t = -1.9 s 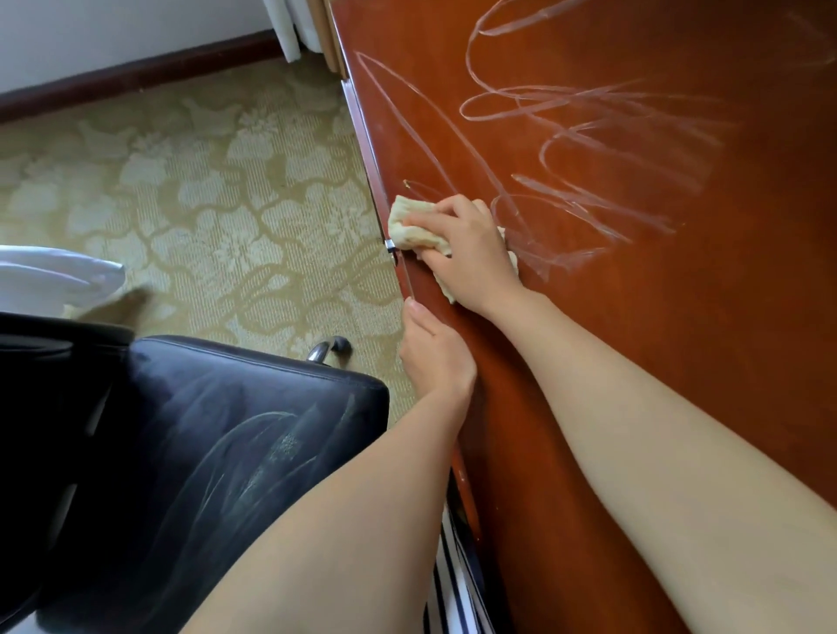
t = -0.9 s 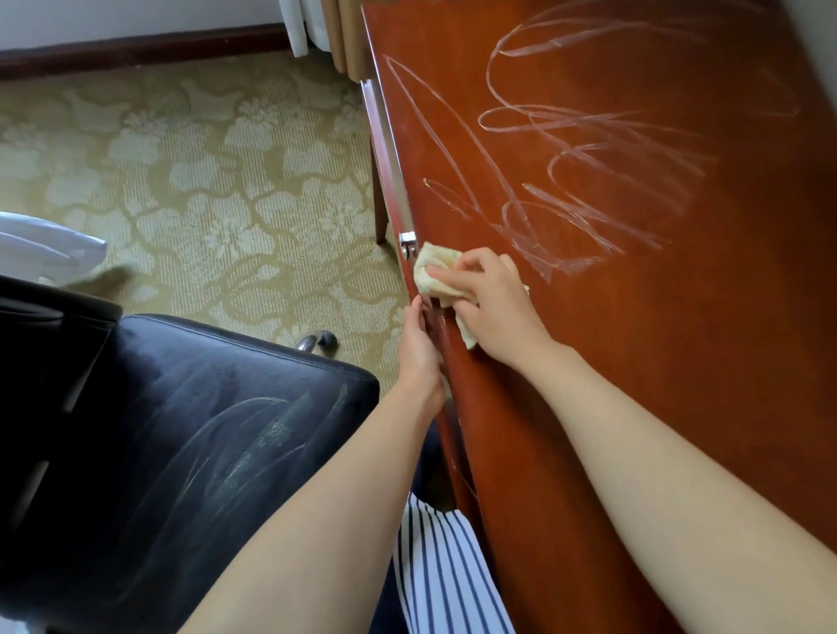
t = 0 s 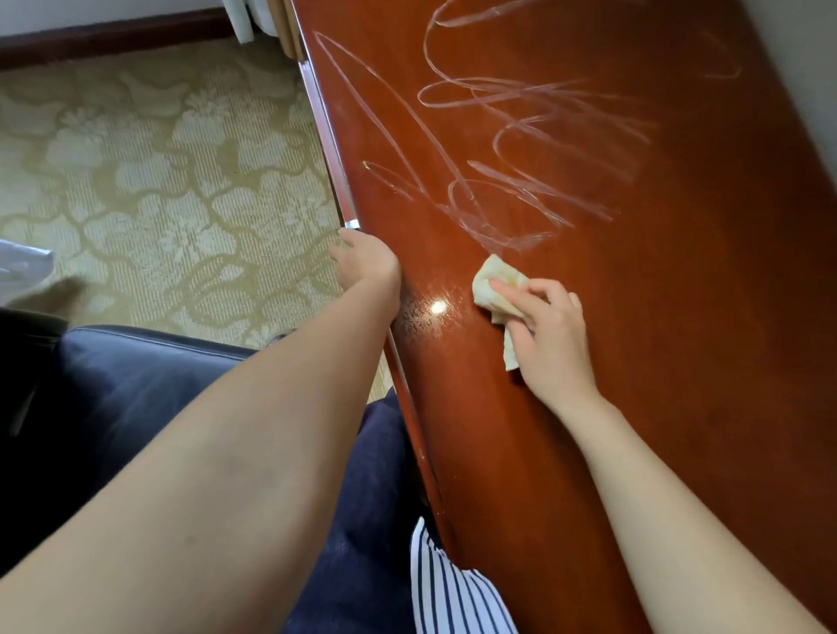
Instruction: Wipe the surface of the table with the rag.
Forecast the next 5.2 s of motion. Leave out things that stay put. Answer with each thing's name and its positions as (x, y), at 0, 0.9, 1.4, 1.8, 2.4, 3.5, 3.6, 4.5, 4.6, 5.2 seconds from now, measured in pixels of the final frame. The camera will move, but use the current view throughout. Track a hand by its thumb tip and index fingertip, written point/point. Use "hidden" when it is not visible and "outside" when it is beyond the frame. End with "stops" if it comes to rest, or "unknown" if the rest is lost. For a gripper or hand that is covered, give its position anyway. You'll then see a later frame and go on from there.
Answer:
pale yellow rag: (501, 295) (368, 196) (503, 229) (556, 161) (474, 253) (423, 194) (404, 149) (386, 206) (382, 203) (344, 95)
left hand: (338, 238)/(338, 250) (338, 245)/(347, 250) (341, 246)/(366, 252) (339, 244)/(363, 255) (339, 240)/(361, 252) (340, 241)/(359, 255) (341, 240)/(360, 255) (340, 239)/(357, 252) (340, 239)/(356, 250) (311, 146)/(325, 156)
right hand: (516, 309)/(494, 275) (397, 209)/(360, 186) (516, 244)/(499, 211) (566, 177)/(562, 144) (511, 266)/(467, 245) (450, 196)/(415, 182) (430, 161)/(401, 147) (410, 223)/(377, 206) (404, 216)/(374, 199) (360, 105)/(333, 90)

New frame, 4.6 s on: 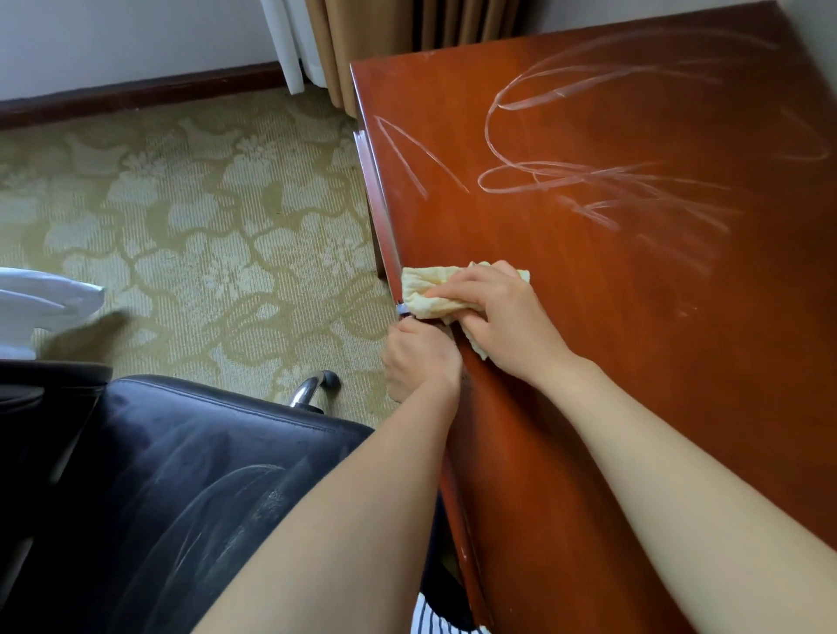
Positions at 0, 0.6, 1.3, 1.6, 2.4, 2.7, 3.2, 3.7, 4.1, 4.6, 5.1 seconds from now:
pale yellow rag: (439, 294) (404, 180) (369, 71) (410, 137) (464, 140) (470, 90) (462, 213) (473, 164) (501, 53) (373, 62) (497, 139)
left hand: (392, 325)/(405, 331) (366, 225)/(378, 231) (362, 172)/(367, 180) (363, 169)/(377, 189) (364, 168)/(374, 183) (362, 171)/(381, 199) (363, 168)/(381, 193) (365, 169)/(380, 193) (363, 173)/(378, 207) stops
right hand: (462, 308)/(431, 290) (420, 190)/(393, 175) (386, 76)/(360, 66) (435, 152)/(399, 134) (485, 154)/(458, 131) (490, 99)/(470, 75) (478, 235)/(450, 205) (487, 173)/(470, 143) (511, 54)/(506, 31) (385, 71)/(356, 66) (512, 155)/(494, 131)

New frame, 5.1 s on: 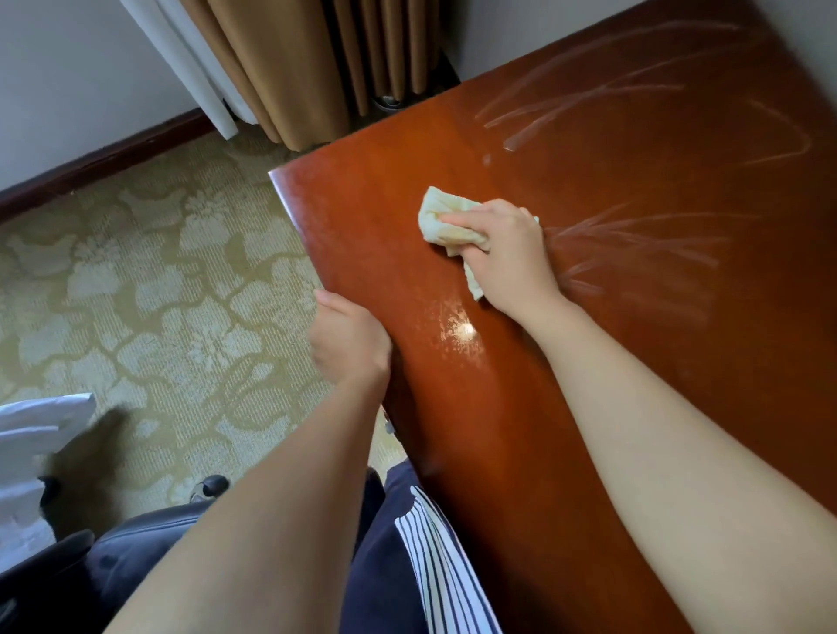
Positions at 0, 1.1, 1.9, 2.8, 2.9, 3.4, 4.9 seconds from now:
pale yellow rag: (451, 225) (597, 242) (586, 324) (673, 232) (642, 268) (703, 325) (528, 180)
left hand: (312, 295)/(343, 311) (497, 256)/(451, 218) (495, 251)/(452, 212) (497, 252)/(451, 214) (495, 250)/(452, 212) (496, 253)/(455, 213) (499, 257)/(451, 221)
right hand: (471, 240)/(446, 216) (611, 259)/(594, 226) (603, 353)/(581, 313) (674, 262)/(671, 227) (646, 293)/(641, 257) (712, 347)/(715, 308) (558, 185)/(520, 167)

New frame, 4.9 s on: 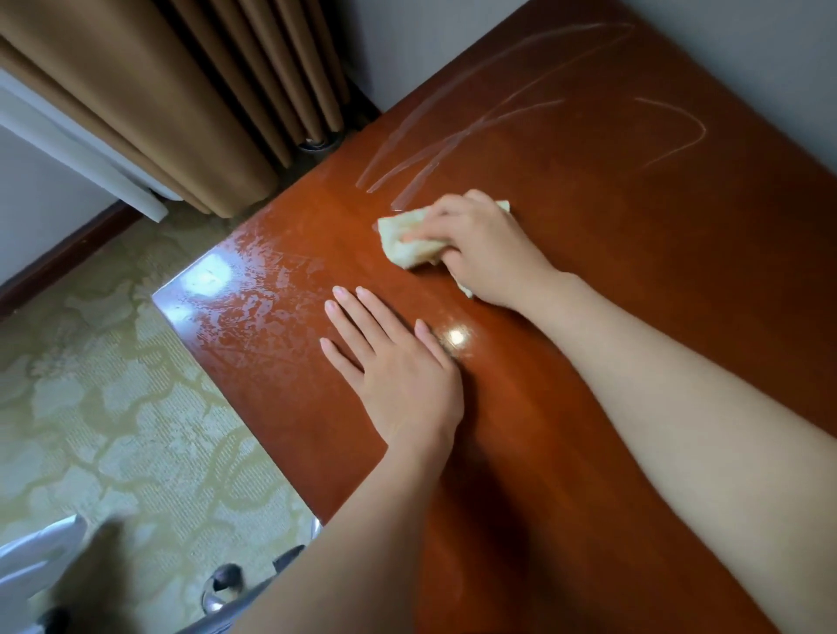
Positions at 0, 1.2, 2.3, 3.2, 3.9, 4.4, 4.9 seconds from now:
pale yellow rag: (417, 238) (492, 397) (367, 304) (363, 174) (315, 298) (396, 138) (377, 181)
left hand: (408, 325)/(351, 298) (409, 321)/(351, 288) (282, 276)/(310, 287) (264, 176)/(283, 220) (316, 126)/(344, 160) (310, 111)/(353, 157) (312, 108)/(349, 159)
right hand: (449, 237)/(406, 226) (511, 418)/(475, 387) (351, 330)/(359, 291) (373, 189)/(368, 154) (342, 319)/(304, 290) (415, 158)/(394, 130) (393, 211)/(363, 181)

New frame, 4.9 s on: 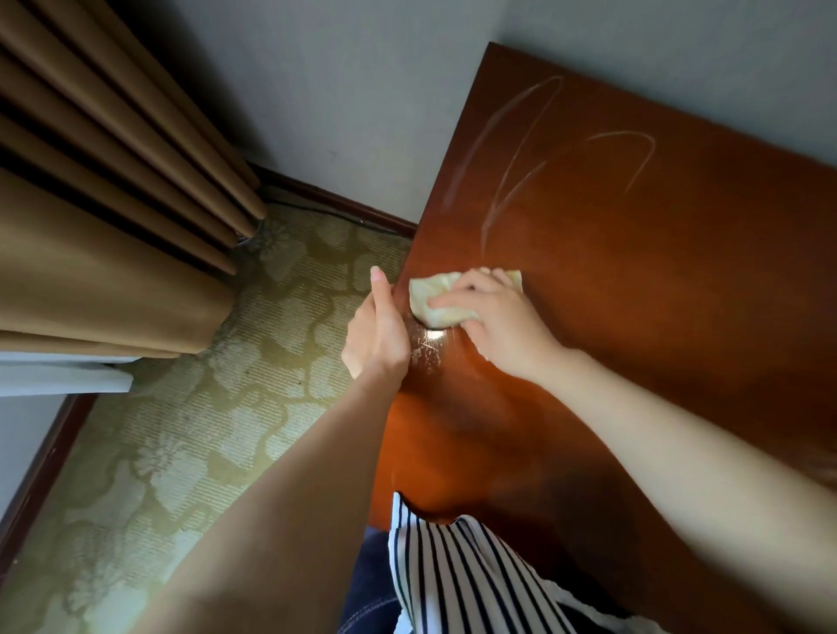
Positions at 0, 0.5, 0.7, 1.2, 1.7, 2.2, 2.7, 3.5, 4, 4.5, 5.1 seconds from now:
pale yellow rag: (445, 299) (464, 310) (463, 234) (461, 188) (489, 337) (492, 203) (486, 111) (501, 153) (524, 57) (507, 228) (511, 53)
left hand: (370, 270)/(395, 284) (385, 283)/(398, 297) (386, 285)/(400, 301) (386, 283)/(398, 301) (386, 285)/(394, 297) (425, 181)/(420, 190) (426, 174)/(430, 195) stops
right hand: (471, 318)/(433, 306) (494, 322)/(458, 310) (494, 240)/(461, 228) (490, 208)/(463, 186) (518, 355)/(479, 346) (512, 212)/(486, 192) (507, 124)/(481, 100) (530, 164)/(494, 151) (544, 76)/(523, 49) (526, 248)/(499, 227) (533, 62)/(520, 41)

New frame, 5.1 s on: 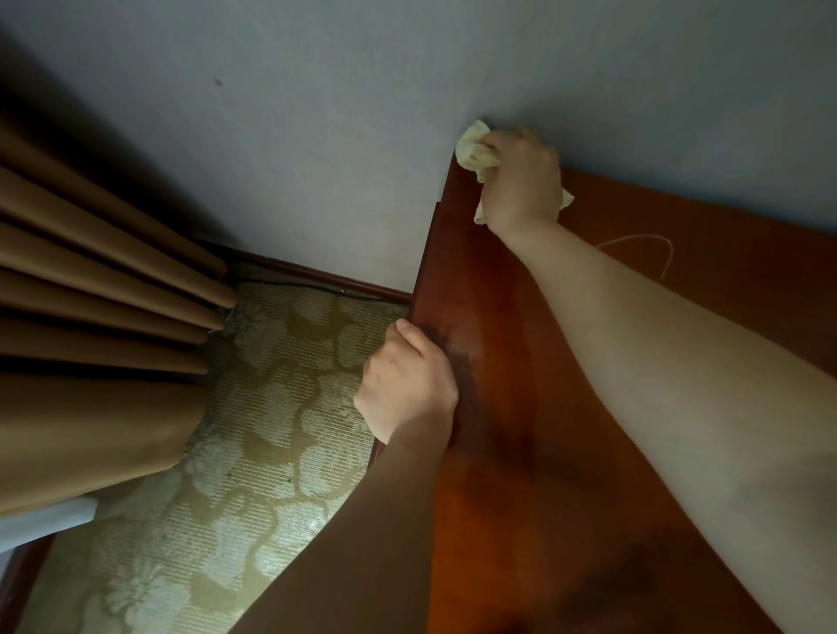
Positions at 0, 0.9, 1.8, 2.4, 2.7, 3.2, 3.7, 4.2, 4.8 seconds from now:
pale yellow rag: (481, 154) (505, 295) (552, 331) (624, 242) (663, 189) (645, 365) (625, 263) (609, 203) (676, 399)
left hand: (396, 322)/(408, 333) (394, 323)/(406, 341) (394, 321)/(403, 345) (392, 321)/(393, 336) (407, 316)/(387, 297) (629, 402)/(548, 280) (636, 412)/(553, 281) (633, 410)/(553, 281) (647, 416)/(558, 283)
right hand: (508, 164)/(490, 140) (530, 303)/(500, 273) (569, 356)/(543, 323) (645, 261)/(627, 229) (677, 208)/(669, 175) (666, 395)/(638, 358) (648, 274)/(616, 245) (629, 218)/(604, 181) (694, 432)/(663, 404)

